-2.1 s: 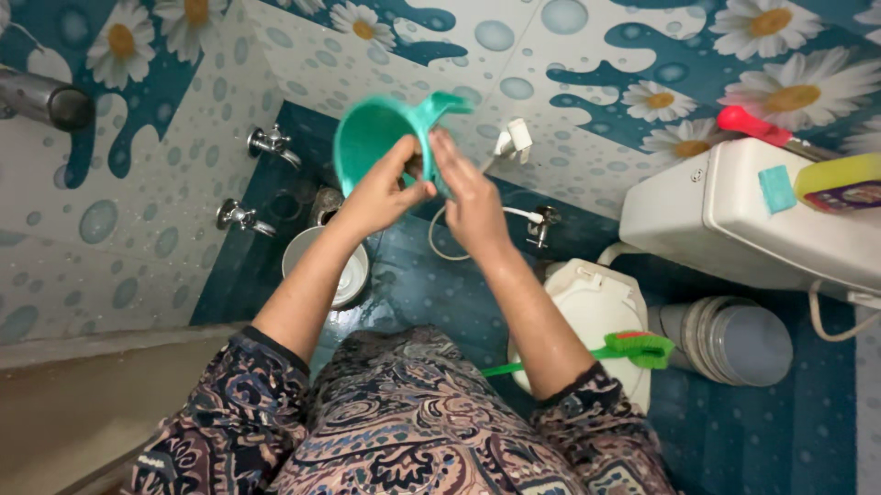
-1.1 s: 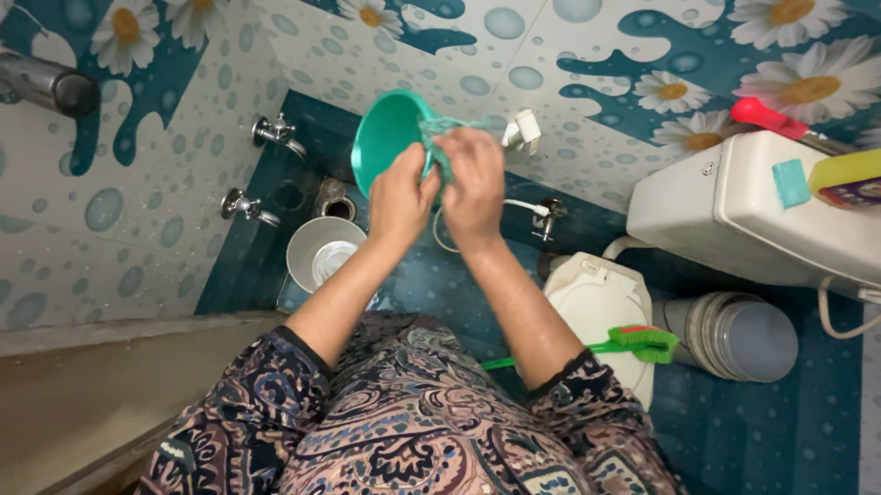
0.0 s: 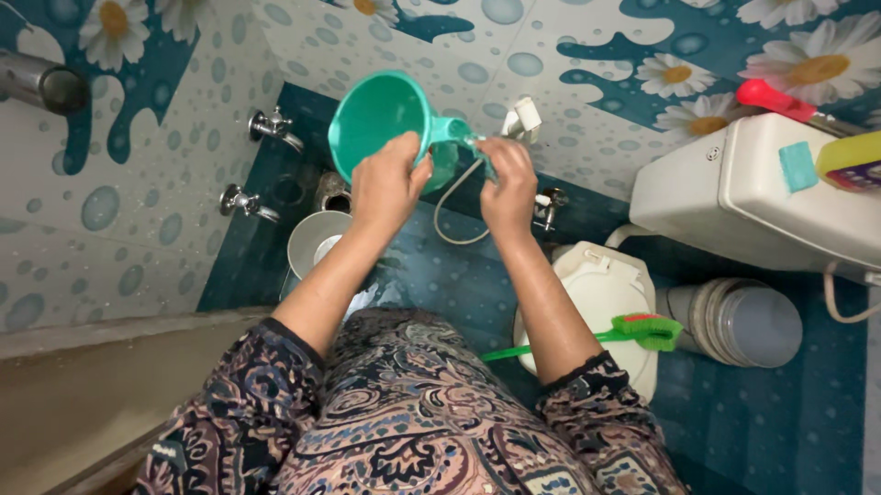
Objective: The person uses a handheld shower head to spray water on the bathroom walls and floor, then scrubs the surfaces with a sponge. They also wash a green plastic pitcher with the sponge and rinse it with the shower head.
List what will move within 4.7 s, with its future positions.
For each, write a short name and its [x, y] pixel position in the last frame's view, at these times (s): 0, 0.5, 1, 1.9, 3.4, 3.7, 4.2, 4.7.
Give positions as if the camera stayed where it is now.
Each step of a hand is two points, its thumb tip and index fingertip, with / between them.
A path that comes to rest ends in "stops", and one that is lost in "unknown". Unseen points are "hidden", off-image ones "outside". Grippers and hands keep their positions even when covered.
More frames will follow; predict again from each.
green plastic pitcher: [390, 131] [404, 131] [401, 138] [411, 127] [412, 184] [414, 176] [434, 123] [415, 136]
soapy green scrub sponge: [480, 151] [441, 143] [471, 137] [521, 127] [433, 123] [437, 124] hidden hidden
left hand: [430, 157]/[411, 158] [444, 170]/[433, 161] [443, 169]/[424, 165] [376, 117]/[370, 131] [338, 124]/[351, 161] [355, 112]/[357, 153] [354, 136]/[387, 129] [363, 121]/[384, 137]
right hand: [490, 173]/[475, 139] [471, 174]/[453, 144] [455, 158]/[462, 128] [529, 107]/[527, 97] [443, 151]/[424, 133] [437, 161]/[424, 131] [489, 164]/[502, 115] [462, 101]/[457, 68]

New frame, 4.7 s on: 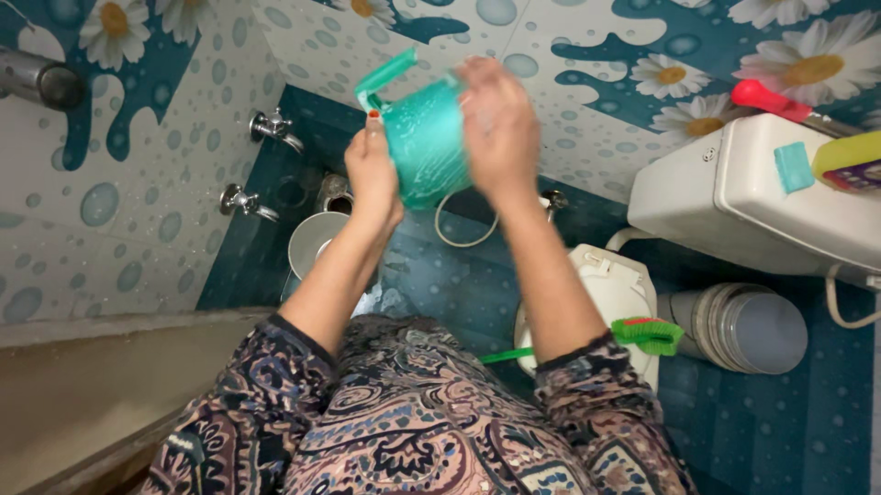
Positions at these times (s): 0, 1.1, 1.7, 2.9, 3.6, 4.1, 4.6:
green plastic pitcher: [424, 138] [420, 128] [417, 126] [440, 84] [428, 102] [443, 104] [470, 110]
soapy green scrub sponge: hidden [485, 90] [483, 124] [478, 127] [448, 131] [442, 120] hidden
left hand: [374, 121]/[393, 137] [357, 105]/[370, 134] [349, 103]/[367, 127] [364, 68]/[384, 95] [369, 76]/[377, 98] [392, 80]/[392, 108] [385, 95]/[408, 91]
right hand: [473, 102]/[469, 70] [486, 140]/[489, 101] [498, 159]/[495, 133] [435, 185]/[448, 143] [433, 163]/[434, 140] [410, 173]/[411, 126] [523, 103]/[502, 82]

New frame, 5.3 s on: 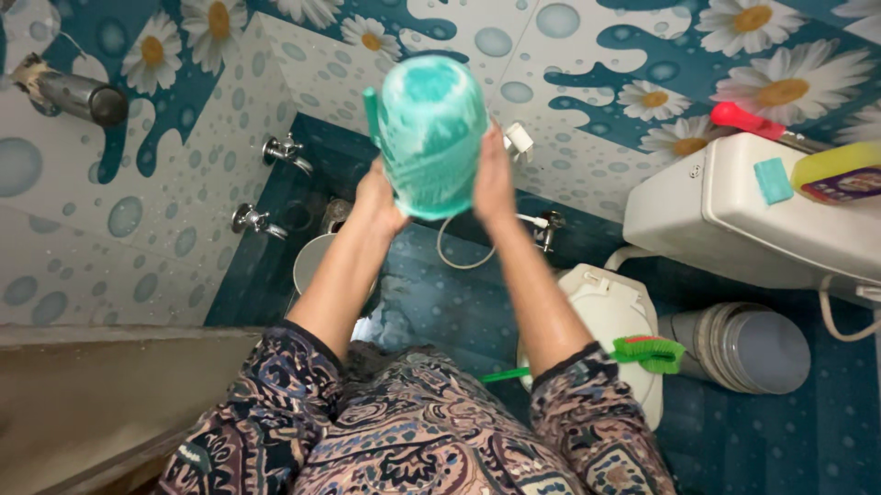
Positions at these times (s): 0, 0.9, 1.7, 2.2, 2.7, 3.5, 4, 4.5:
green plastic pitcher: [432, 135] [424, 141] [460, 148] [440, 154] [439, 160] [449, 168] [463, 130] [438, 155]
soapy green scrub sponge: hidden [486, 105] [467, 198] [459, 186] [452, 175] [434, 184] [423, 189] [465, 142]
left hand: [398, 146]/[420, 138] [357, 120]/[369, 149] [441, 189]/[436, 167] [456, 178]/[363, 132] [405, 157]/[405, 112] [416, 156]/[418, 119] [417, 134]/[407, 75] [405, 143]/[445, 112]
right hand: [487, 136]/[488, 111] [489, 113]/[486, 86] [462, 218]/[463, 186] [415, 200]/[422, 184] [445, 207]/[442, 186] [393, 242]/[386, 201] [426, 195]/[421, 181] [463, 201]/[454, 165]

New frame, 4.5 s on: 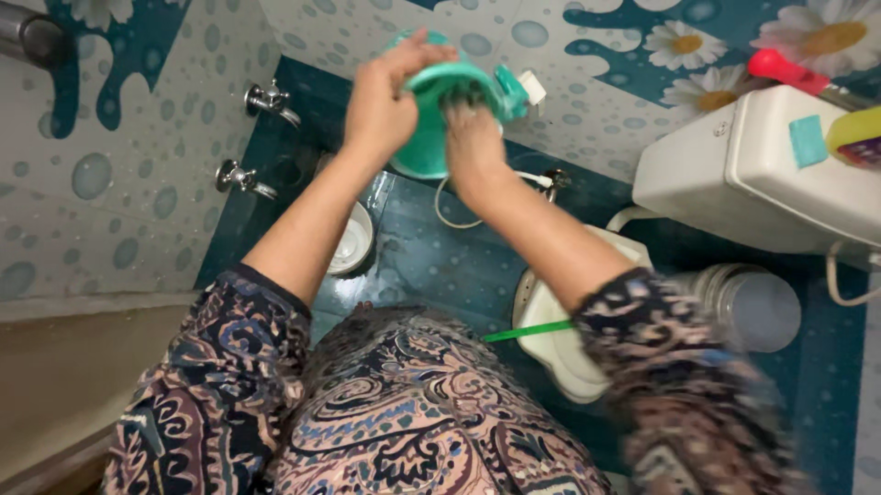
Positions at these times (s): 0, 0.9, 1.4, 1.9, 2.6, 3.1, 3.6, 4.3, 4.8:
green plastic pitcher: [438, 113] [445, 115] [440, 108] [441, 122] [431, 107] [446, 107] [458, 107] [444, 115] [451, 112]
soapy green scrub sponge: [465, 99] [422, 143] [394, 171] [413, 129] [434, 83] [445, 91] [442, 93] [437, 96] [445, 96]
left hand: [401, 99]/[447, 63] [403, 96]/[432, 65] [407, 82]/[426, 50] [400, 95]/[426, 74] [385, 79]/[405, 54] [404, 85]/[418, 61] [402, 103]/[428, 72] [394, 97]/[418, 66] [403, 94]/[426, 66]
right hand: [462, 165]/[453, 124] [400, 199]/[397, 149] [378, 169]/[391, 159] [400, 150]/[391, 128] [419, 101]/[418, 86] [424, 117]/[424, 100] [406, 79]/[405, 71] [421, 120]/[418, 110] [422, 105]/[418, 80]

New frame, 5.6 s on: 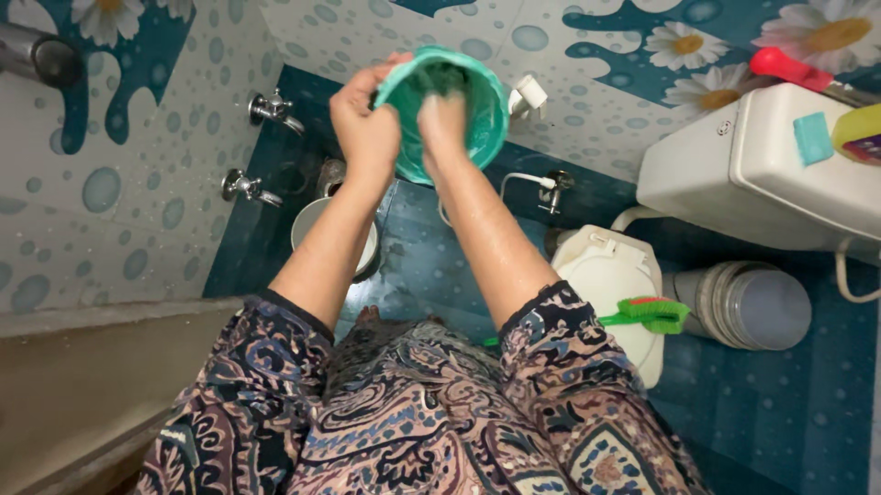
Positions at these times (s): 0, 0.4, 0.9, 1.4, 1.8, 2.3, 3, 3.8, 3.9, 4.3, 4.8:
green plastic pitcher: [445, 113] [444, 117] [448, 127] [457, 131] [467, 133] [466, 138] [495, 113] [463, 138] [456, 133] [468, 157] [461, 153]
soapy green scrub sponge: [440, 83] [448, 84] [453, 98] [463, 109] [471, 118] [482, 130] [454, 155] [422, 180] [417, 184] [469, 149] [494, 147]
left hand: [387, 106]/[407, 68] [397, 90]/[413, 68] [405, 91]/[420, 71] [411, 104]/[431, 81] [430, 96]/[441, 80] [447, 108]/[466, 91] [455, 119]/[420, 41] [418, 122]/[442, 94] [407, 118]/[430, 88] [433, 134]/[464, 113] [425, 131]/[444, 107]
right hand: [423, 88]/[419, 69] [431, 118]/[434, 115] [430, 124]/[436, 112] [428, 125]/[425, 97] [425, 130]/[432, 96] [461, 184]/[468, 155] [458, 172]/[451, 144] [396, 203]/[408, 173] [413, 219]/[411, 171] [457, 196]/[458, 168] [477, 189]/[480, 177]

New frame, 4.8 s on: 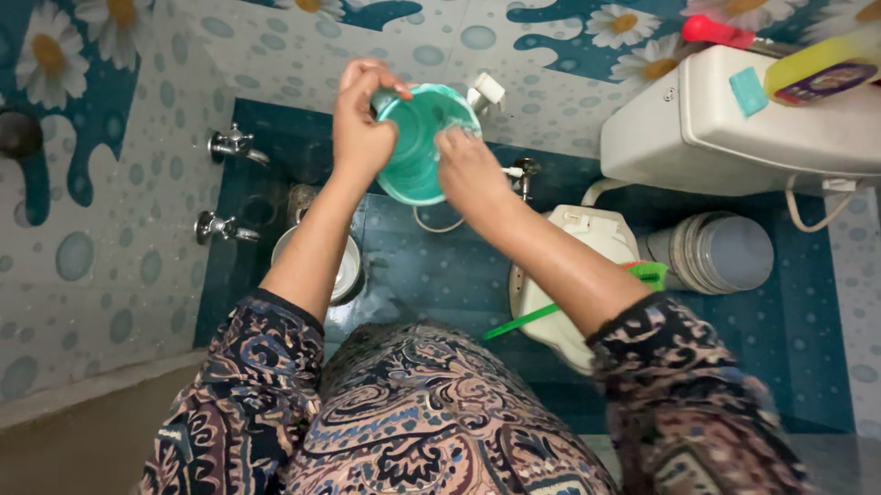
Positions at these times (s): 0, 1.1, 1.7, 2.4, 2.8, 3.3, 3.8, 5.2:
green plastic pitcher: [424, 142] [456, 143] [444, 144] [540, 198] [548, 217] [507, 216] [507, 217] [379, 174]
soapy green scrub sponge: [457, 132] [447, 118] [436, 201] [599, 137] [669, 149] [818, 169] [849, 135] hidden
white handheld shower head: [486, 91] [486, 91] [486, 91] [486, 91] [486, 91] [486, 91] [486, 91] [434, 206]
left hand: [385, 126]/[399, 99] [403, 132]/[409, 103] [407, 127]/[394, 95] [507, 171]/[505, 169] [528, 200]/[515, 203] [497, 213]/[486, 205] [492, 213]/[484, 206] [387, 175]/[372, 171]
right hand: [448, 176]/[449, 164] [422, 137]/[420, 111] [435, 215]/[435, 188] [605, 139]/[604, 127] [682, 154]/[691, 140] [847, 178]/[862, 165] [830, 172]/[837, 150] [428, 211]/[445, 212]

